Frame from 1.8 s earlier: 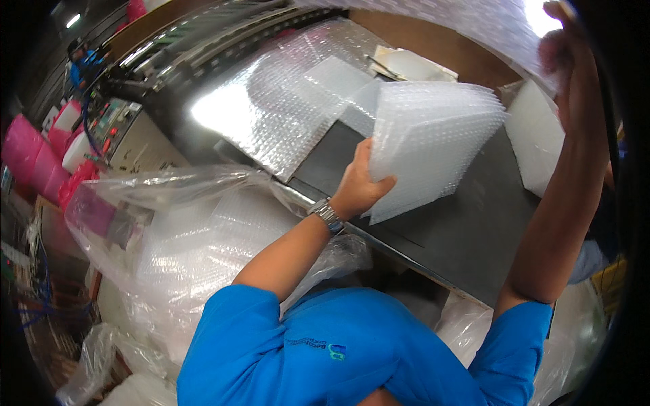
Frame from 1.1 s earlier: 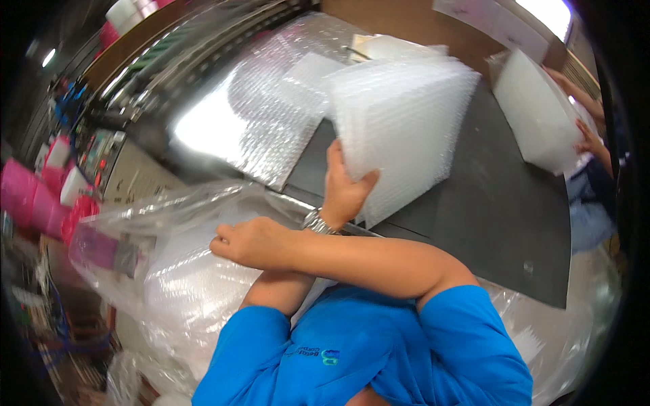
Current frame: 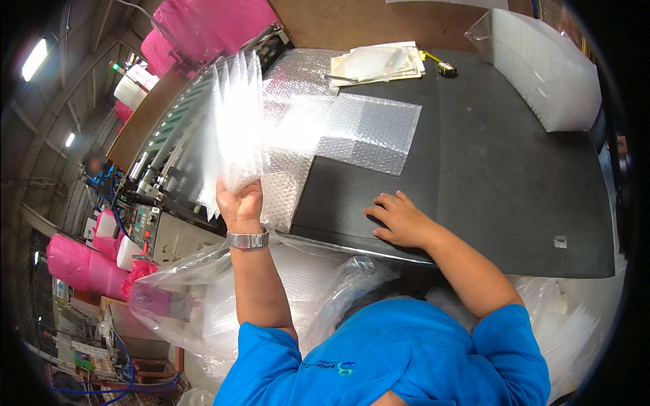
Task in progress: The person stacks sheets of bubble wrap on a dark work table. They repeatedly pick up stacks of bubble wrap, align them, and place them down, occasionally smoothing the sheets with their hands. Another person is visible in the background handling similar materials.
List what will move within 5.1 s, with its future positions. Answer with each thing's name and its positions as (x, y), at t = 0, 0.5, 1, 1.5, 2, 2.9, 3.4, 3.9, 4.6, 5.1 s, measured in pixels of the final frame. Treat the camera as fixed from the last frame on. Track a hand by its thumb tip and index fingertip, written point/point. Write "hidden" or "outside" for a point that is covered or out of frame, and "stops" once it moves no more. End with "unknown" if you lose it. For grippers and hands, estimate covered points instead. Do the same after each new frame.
stack of bubble wrap sheets: (237, 127) (245, 139) (262, 144) (270, 150) (283, 156) (286, 188) (511, 254) (551, 338) hidden hidden
bubble wrap sheet: hidden hidden hidden hidden hidden (333, 91) (612, 214) (609, 211) (261, 218) (280, 283)
large clear plastic bag: (223, 304) (223, 304) (223, 304) (223, 304) (223, 304) (223, 304) (223, 304) (223, 304) (223, 304) (245, 309)
left hand: (219, 169)/(230, 156) (248, 191)/(213, 184) (259, 209)/(224, 198) (267, 215)/(231, 201) (277, 226)/(242, 210) (281, 215)/(253, 205) (470, 252)/(471, 218) (537, 334)/(540, 303) outside (325, 337)/(323, 325)
right hand: (377, 233)/(367, 210) (376, 236)/(370, 217) (375, 236)/(369, 218) (374, 236)/(367, 216) (367, 155)/(360, 113) (416, 89)/(420, 53) unknown

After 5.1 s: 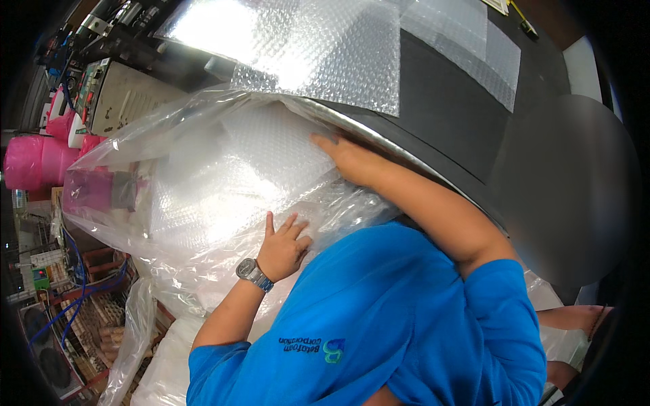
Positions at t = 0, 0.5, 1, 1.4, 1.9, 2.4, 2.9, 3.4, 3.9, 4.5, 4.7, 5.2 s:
bubble wrap sheet: (259, 162) (286, 162) (286, 162) (286, 162) (286, 162) (286, 162) (286, 162) (286, 162) (286, 162) hidden hidden hidden
large clear plastic bag: (208, 198) (282, 213) (252, 190) (252, 190) (262, 188) (264, 188) (262, 186) (410, 249) stops
stack of bubble wrap sheets: (462, 41) (462, 41) (462, 41) (462, 41) (462, 41) (462, 41) (462, 41) (453, 32) (455, 29) (400, 4) (424, 28) (507, 41)
bubble wrap sheet: (320, 61) (320, 61) (320, 61) (320, 61) (320, 61) (320, 61) (320, 61) (320, 61) (320, 61) (320, 61) (320, 61) (416, 149)
left hand: (306, 246)/(307, 230) (310, 348)/(333, 323) (387, 216)/(387, 208) (385, 207)/(384, 201) (385, 205)/(383, 200) (386, 204)/(384, 200) (382, 201)/(382, 196) (344, 97)/(341, 68) outside outside (400, 5)/outside (380, 96)/(376, 55)
right hand: (319, 170)/(316, 137) (429, 282)/(405, 240) unknown

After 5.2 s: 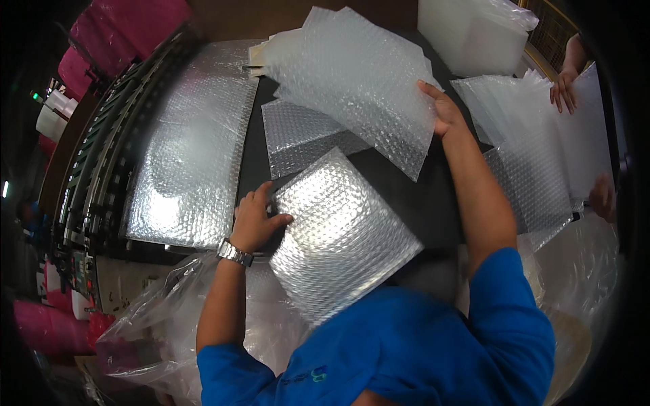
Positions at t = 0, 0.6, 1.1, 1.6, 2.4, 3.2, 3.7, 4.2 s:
stack of bubble wrap sheets: (355, 86) (404, 101) (360, 162) (395, 106) (365, 137) (364, 132) (354, 135) (310, 140)
bubble wrap sheet: (340, 233) (324, 176) (338, 179) hidden hidden hidden hidden hidden
bubble wrap sheet: (305, 137) (305, 137) (304, 132) (303, 128) (371, 188) hidden hidden hidden
left hand: (288, 217)/(269, 186) (263, 186)/(259, 174) (272, 188)/(275, 182) (314, 173)/(299, 151) (316, 190)/(285, 152) (298, 175)/(282, 144) (286, 188)/(251, 157) (291, 184)/(254, 141)
right hand: (419, 82)/(404, 84) (472, 103)/(453, 98) (412, 145)/(407, 128) (470, 106)/(451, 97) (436, 141)/(442, 103) (428, 147)/(417, 94) (411, 167)/(406, 115) (380, 146)/(366, 52)

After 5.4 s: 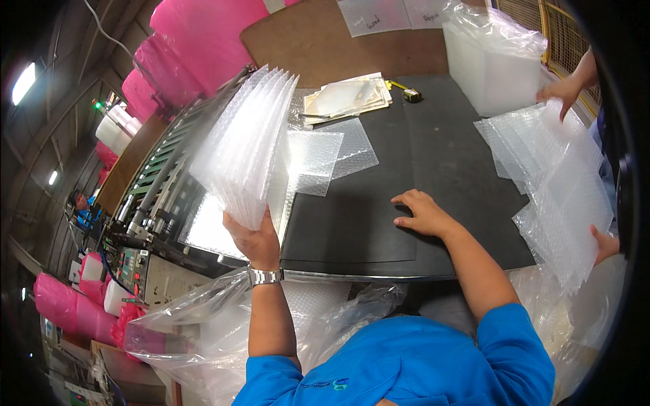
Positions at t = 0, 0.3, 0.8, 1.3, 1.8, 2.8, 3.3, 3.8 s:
stack of bubble wrap sheets: (246, 147) (241, 148) (230, 164) (238, 165) (249, 163) (454, 198) hidden (530, 336)
pair of bubble wrap sheets: hidden hidden hidden hidden hidden hidden (426, 201) (327, 208)
left hand: (265, 206)/(227, 204) (262, 206)/(224, 207) (221, 208)/(236, 195) (223, 208)/(241, 194) (244, 214)/(259, 198) (361, 259)/(372, 235) (350, 229)/(357, 211) (274, 252)/(275, 237)
right hand: (398, 224)/(395, 202) (398, 224)/(395, 203) (398, 225)/(395, 205) (399, 226)/(395, 206) (390, 220)/(385, 188) (525, 264)/(523, 226) unknown

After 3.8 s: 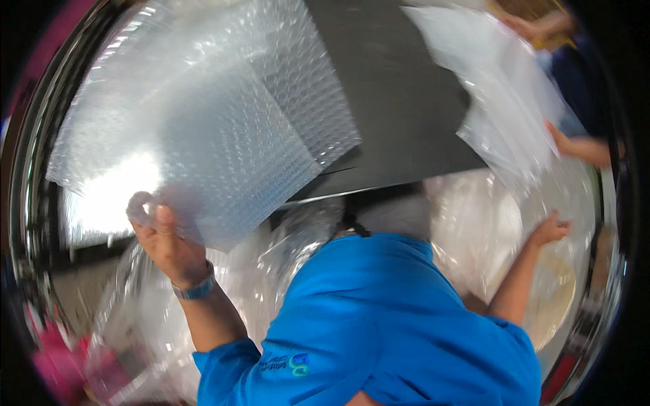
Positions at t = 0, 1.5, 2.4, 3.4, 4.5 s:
stack of bubble wrap sheets: outside outside outside (173, 30) (173, 27)
left hand: (148, 215)/(143, 191) (131, 204)/(114, 193) (170, 85)/(150, 82) (147, 74)/(149, 74) (152, 72)/(154, 71)
right hand: (551, 211)/(563, 222) (270, 20)/(297, 10) (233, 43)/(250, 30) (238, 39)/(263, 30) (236, 39)/(261, 29)

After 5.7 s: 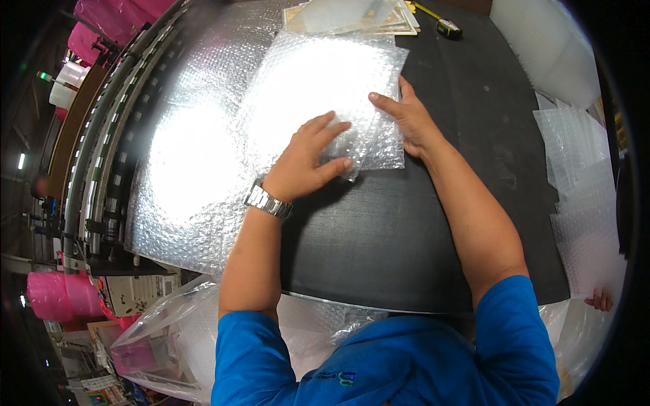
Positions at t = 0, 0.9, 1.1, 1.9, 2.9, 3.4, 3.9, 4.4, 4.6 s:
bubble wrap sheet: (317, 101) (329, 100) (329, 101) (330, 102) hidden hidden hidden hidden hidden
bubble wrap sheet: hidden hidden hidden (195, 101) (195, 101) (229, 108) (250, 100) (298, 105) (308, 103)
left hand: (350, 164)/(344, 123) (278, 117)/(270, 100) (281, 117)/(273, 100) (286, 118)/(278, 100) (273, 121)/(272, 106) (280, 145)/(256, 114) (271, 120)/(269, 109) (345, 150)/(346, 138) (352, 159)/(352, 140)

